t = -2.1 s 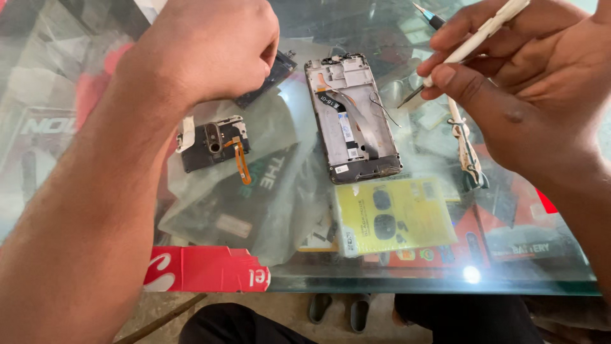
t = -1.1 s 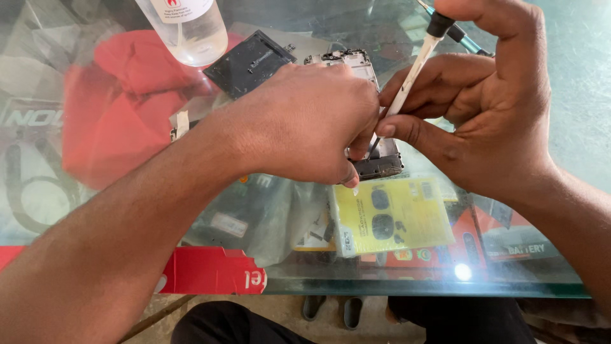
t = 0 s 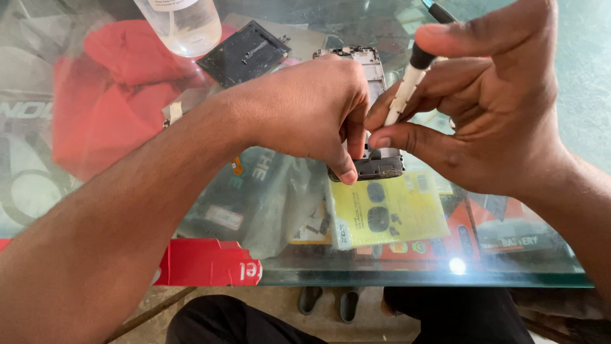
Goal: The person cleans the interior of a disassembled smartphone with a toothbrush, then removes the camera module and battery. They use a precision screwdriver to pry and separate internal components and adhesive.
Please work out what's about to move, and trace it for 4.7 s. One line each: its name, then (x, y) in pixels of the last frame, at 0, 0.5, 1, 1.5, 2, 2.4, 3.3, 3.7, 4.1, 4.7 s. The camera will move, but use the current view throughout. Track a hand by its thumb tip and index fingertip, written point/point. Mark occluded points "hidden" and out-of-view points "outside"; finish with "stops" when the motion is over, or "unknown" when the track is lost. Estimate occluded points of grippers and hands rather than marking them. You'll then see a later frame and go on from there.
white precision screwdriver with black cap: (405, 93) (394, 101) (400, 99) (407, 97) (397, 97) (397, 98) (399, 91) (396, 94) (399, 97) (398, 102)
right hand: (388, 137)/(433, 34) (374, 150)/(418, 40) (378, 150)/(430, 43) (393, 133)/(418, 42) (388, 128)/(419, 28) (387, 135)/(422, 27) (385, 140)/(412, 26) (387, 139)/(406, 29) (385, 142)/(412, 41) (381, 151)/(414, 50)

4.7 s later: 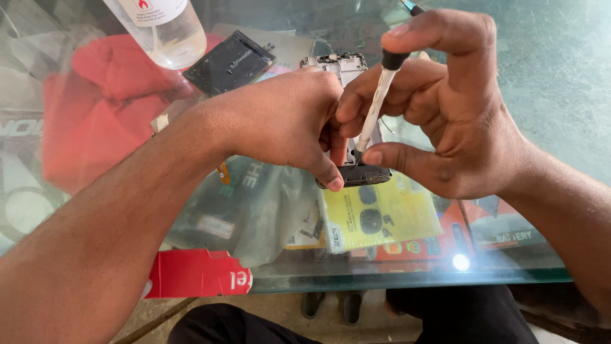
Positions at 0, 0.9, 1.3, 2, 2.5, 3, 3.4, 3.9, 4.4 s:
white precision screwdriver with black cap: (377, 103) (382, 99) (384, 105) (382, 99) (387, 95) (388, 97) (392, 93) (388, 97) (388, 97)
right hand: (366, 153)/(387, 51) (370, 145)/(394, 45) (376, 143)/(408, 48) (376, 141)/(408, 40) (376, 126)/(402, 33) (377, 129)/(400, 35) (378, 128)/(405, 33) (375, 130)/(401, 36) (375, 129)/(410, 36)

